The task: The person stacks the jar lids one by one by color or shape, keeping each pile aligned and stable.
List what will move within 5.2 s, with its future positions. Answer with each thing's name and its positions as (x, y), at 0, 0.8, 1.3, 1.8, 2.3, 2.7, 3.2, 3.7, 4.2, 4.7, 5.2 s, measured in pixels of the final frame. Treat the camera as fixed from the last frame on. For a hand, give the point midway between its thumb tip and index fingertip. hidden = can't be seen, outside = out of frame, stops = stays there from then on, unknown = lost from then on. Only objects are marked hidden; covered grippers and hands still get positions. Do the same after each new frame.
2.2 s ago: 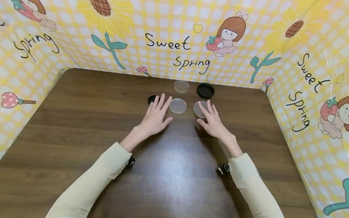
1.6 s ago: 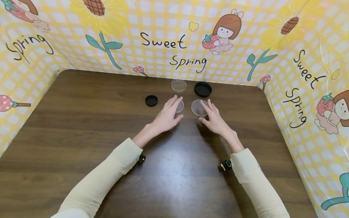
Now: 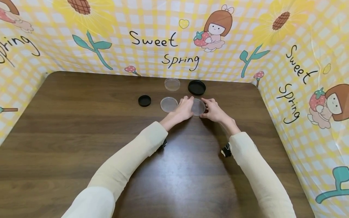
large clear jar lid: (196, 107) (196, 108) (196, 108) (191, 109) (180, 113) (171, 116) (157, 123) (148, 124) stops
left hand: (187, 105) (187, 108) (185, 107) (181, 108) (170, 112) (161, 116) (147, 122) (138, 124) stops
right hand: (195, 107) (194, 108) (193, 108) (190, 110) (180, 113) (172, 117) (158, 123) (149, 124) (148, 124) (148, 124) (151, 124)

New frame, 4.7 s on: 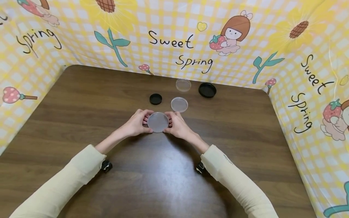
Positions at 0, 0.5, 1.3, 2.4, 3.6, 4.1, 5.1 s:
left hand: (148, 122) (147, 121) (151, 113) (172, 103) (173, 104) (173, 105) (171, 107)
right hand: (159, 122) (161, 122) (171, 114) (179, 106) (178, 106) (179, 106) (177, 108)

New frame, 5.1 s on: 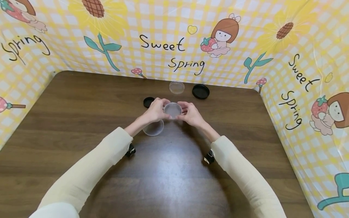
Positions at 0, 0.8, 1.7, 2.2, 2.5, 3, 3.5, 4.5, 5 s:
medium clear jar lid: (172, 110) (161, 117) (153, 123) (153, 125) stops
left hand: (165, 110) (152, 117) (144, 123) (144, 124) (144, 124) (144, 123) (144, 121) (153, 98) (160, 92)
right hand: (171, 110) (159, 117) (151, 122) (151, 124) (151, 123) (151, 123) (154, 120) (174, 101) (178, 95)

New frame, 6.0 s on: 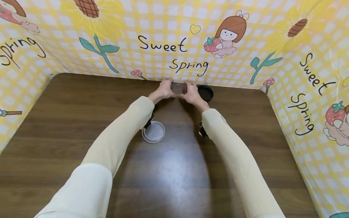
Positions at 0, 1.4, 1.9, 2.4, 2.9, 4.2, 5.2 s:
small clear jar lid: (178, 89) (179, 91) (178, 92) (176, 95) (175, 98) (170, 112) (154, 127)
left hand: (170, 90) (169, 91) (169, 92) (168, 95) (166, 98) (160, 112) (144, 126)
right hand: (176, 89) (176, 91) (175, 93) (174, 95) (173, 98) (168, 112) (154, 126)

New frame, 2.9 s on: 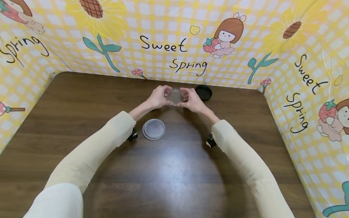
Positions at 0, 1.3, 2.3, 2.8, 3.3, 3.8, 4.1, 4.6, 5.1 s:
small clear jar lid: (175, 97) (171, 110) (155, 124) (154, 127) stops
left hand: (166, 97) (161, 110) (145, 123) (143, 126) (144, 126) (144, 126) (144, 123) (146, 119) (153, 110)
right hand: (173, 97) (168, 110) (154, 123) (152, 126) (152, 126) (153, 125) (154, 123) (163, 122) (183, 117)

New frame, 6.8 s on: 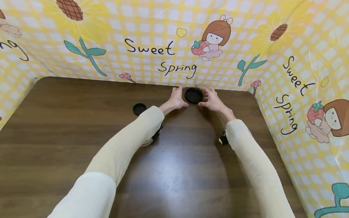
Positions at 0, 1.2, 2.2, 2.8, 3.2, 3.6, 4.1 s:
large black jar lid: (194, 96) (194, 96) (187, 100) (183, 105) (181, 111) (178, 119) (178, 127)
left hand: (181, 96) (183, 96) (177, 99) (172, 104) (171, 109) (168, 118) (168, 125)
right hand: (193, 97) (190, 96) (185, 99) (181, 105) (180, 111) (177, 118) (177, 127)

